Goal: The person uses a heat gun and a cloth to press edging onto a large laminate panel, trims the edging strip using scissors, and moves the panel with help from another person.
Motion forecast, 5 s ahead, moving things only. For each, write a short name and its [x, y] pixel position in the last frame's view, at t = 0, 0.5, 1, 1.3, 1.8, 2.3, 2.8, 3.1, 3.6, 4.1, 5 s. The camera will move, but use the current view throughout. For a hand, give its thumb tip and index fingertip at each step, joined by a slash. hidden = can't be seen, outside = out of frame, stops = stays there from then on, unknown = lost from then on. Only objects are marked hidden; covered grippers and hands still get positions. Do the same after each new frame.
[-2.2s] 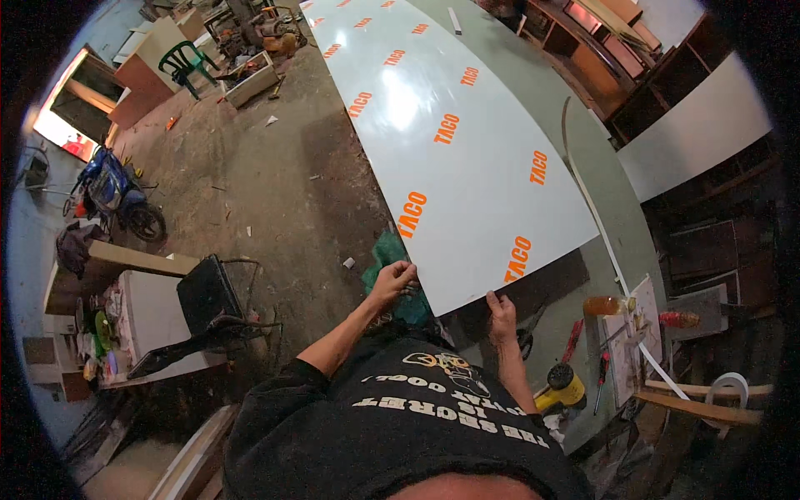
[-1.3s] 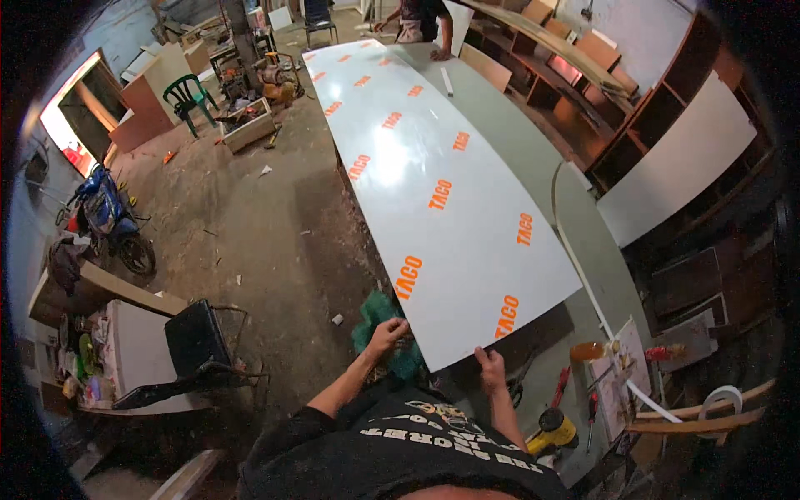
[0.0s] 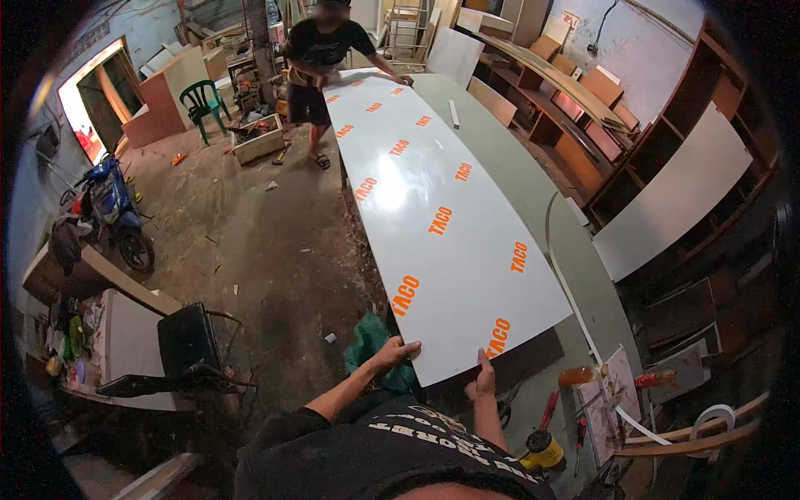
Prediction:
large white laminate panel with orange TACO print: [432, 206] [433, 205] [431, 205] [432, 205] [427, 209] [435, 202] [380, 195] [297, 193] [283, 63] stops
left hand: [420, 343]/[422, 343] [423, 347]/[423, 343] [419, 347]/[419, 345] [413, 345]/[413, 347] [409, 332]/[405, 333] [398, 329]/[399, 338] [370, 324]/[382, 326] [336, 317]/[349, 319] [281, 344]/[286, 347] [245, 346]/[246, 351] [259, 293]/[254, 296]
right hand: [480, 352]/[473, 346] [482, 352]/[476, 347] [480, 350]/[477, 344] [483, 348]/[475, 342] [482, 349]/[476, 341] [483, 358]/[483, 355] [412, 363]/[420, 329] [349, 354]/[355, 318] [404, 293]/[409, 290] [420, 297]/[425, 298] [437, 311]/[438, 317]

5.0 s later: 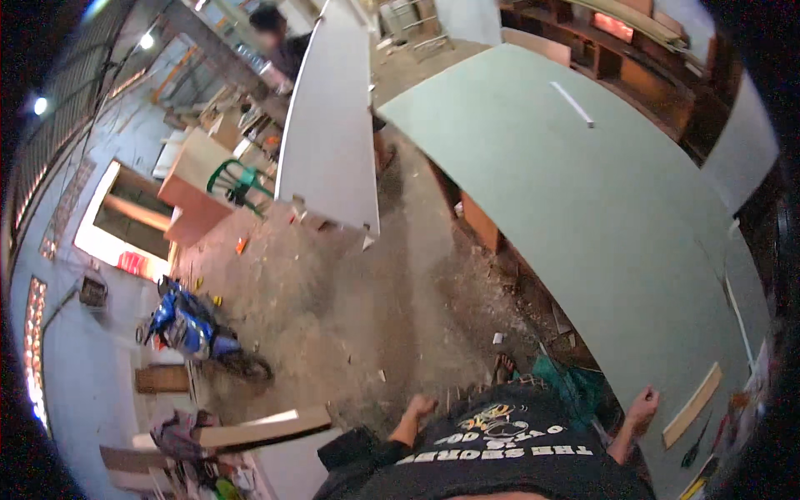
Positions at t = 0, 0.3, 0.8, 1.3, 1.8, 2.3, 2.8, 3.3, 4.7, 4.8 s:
left hand: [436, 402]/[430, 405] [454, 324]/[450, 332] [360, 334]/[362, 339] [367, 241]/[368, 248] [352, 189]/[350, 197] [347, 142]/[346, 145] [371, 123]/[368, 127] [404, 71]/[402, 77] [473, 56]/[472, 59] [483, 56]/[482, 60]
right hand: [645, 386]/[644, 390] [600, 273]/[604, 278] [500, 183]/[506, 188] [487, 147]/[494, 153] [491, 115]/[497, 122] [458, 94]/[463, 100] [467, 110]/[474, 112] [503, 106]/[505, 116] [495, 62]/[493, 67] [493, 59]/[493, 64]

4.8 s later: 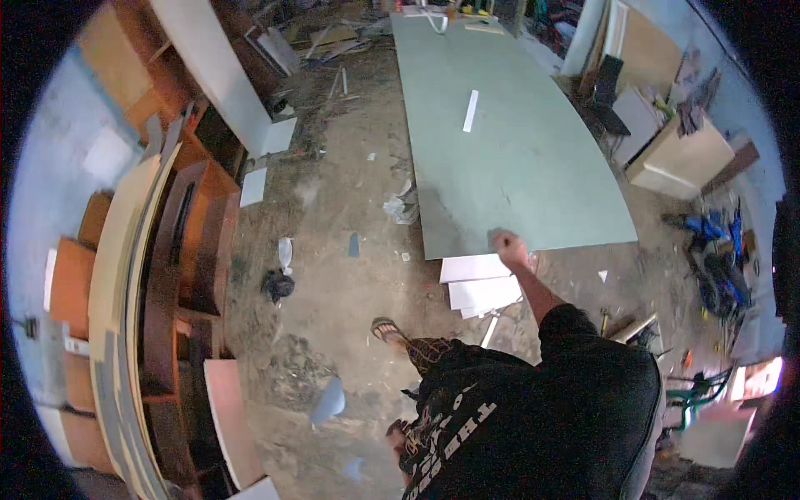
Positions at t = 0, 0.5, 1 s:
left hand: [390, 419]/[395, 417] [304, 350]/[311, 352] [302, 270]/[306, 274]
right hand: [498, 236]/[496, 238] [450, 199]/[455, 203] [475, 176]/[487, 183]

